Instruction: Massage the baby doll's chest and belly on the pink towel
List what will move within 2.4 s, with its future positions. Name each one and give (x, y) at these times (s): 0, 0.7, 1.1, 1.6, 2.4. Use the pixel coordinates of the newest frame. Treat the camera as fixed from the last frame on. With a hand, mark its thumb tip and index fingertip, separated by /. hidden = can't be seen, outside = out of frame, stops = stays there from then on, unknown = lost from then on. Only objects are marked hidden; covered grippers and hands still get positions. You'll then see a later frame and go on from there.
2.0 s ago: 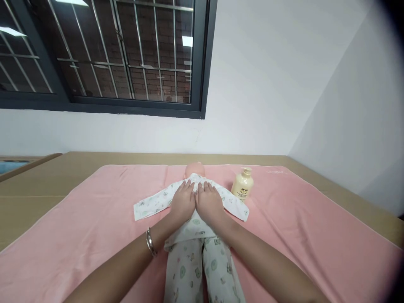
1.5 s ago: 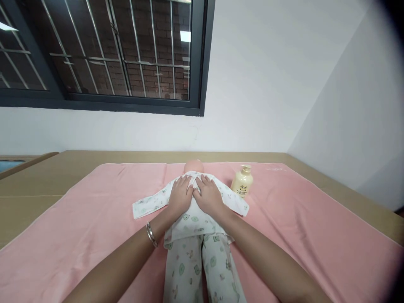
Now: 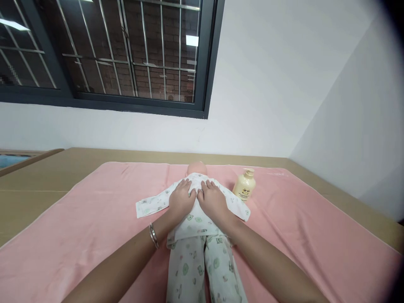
right hand: (200, 191)/(203, 181) (202, 186)/(204, 178) (199, 196)/(196, 186) (200, 188)/(200, 179) (199, 192)/(194, 181)

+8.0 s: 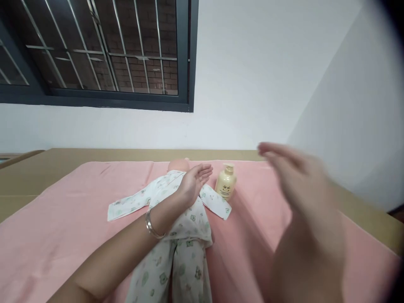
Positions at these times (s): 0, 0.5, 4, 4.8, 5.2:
left hand: (202, 164)/(212, 167) (205, 166)/(218, 169) (140, 200)/(178, 194) (166, 179)/(171, 175) (160, 179)/(169, 179)

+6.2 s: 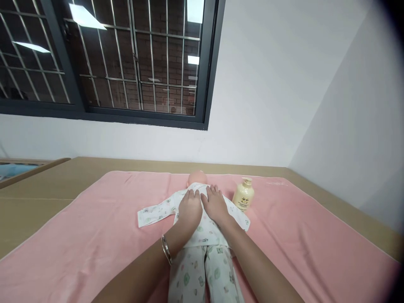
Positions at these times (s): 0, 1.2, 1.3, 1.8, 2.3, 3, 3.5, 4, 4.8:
right hand: (203, 194)/(208, 186) (201, 199)/(200, 193) (202, 195)/(201, 189) (203, 199)/(204, 191) (204, 194)/(204, 186) (205, 196)/(204, 187) (202, 200)/(205, 192) (202, 194)/(203, 186) (201, 201)/(201, 193)

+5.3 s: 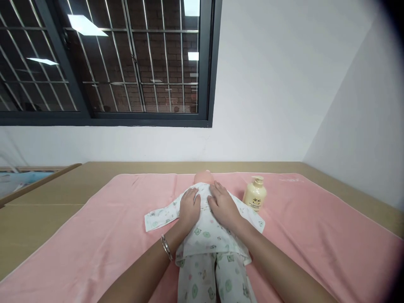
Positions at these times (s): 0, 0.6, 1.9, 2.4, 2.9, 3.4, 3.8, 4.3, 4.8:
left hand: (198, 195)/(200, 189) (197, 193)/(201, 188) (219, 180)/(222, 179) (237, 170)/(249, 173) (217, 179)/(234, 180) unknown
right hand: (210, 196)/(209, 185) (208, 201)/(207, 188) (260, 171)/(258, 160) (259, 181)/(251, 182) (237, 184)/(234, 174) (201, 194)/(204, 172) (198, 222)/(208, 191) (240, 191)/(238, 170) (192, 265)/(183, 221)

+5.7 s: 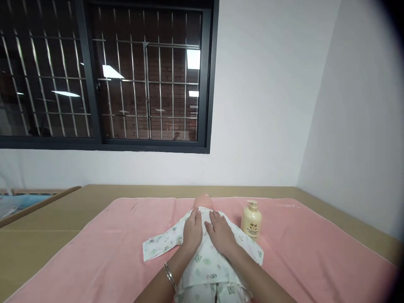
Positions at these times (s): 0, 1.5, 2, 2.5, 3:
left hand: (198, 212)/(201, 210) (202, 221)/(201, 214) (205, 223)/(205, 223) (202, 218)/(201, 212) (202, 219)/(201, 212)
right hand: (207, 223)/(210, 213) (209, 227)/(213, 217) (211, 220)/(211, 213) (210, 227)/(210, 224) (210, 220)/(211, 212)

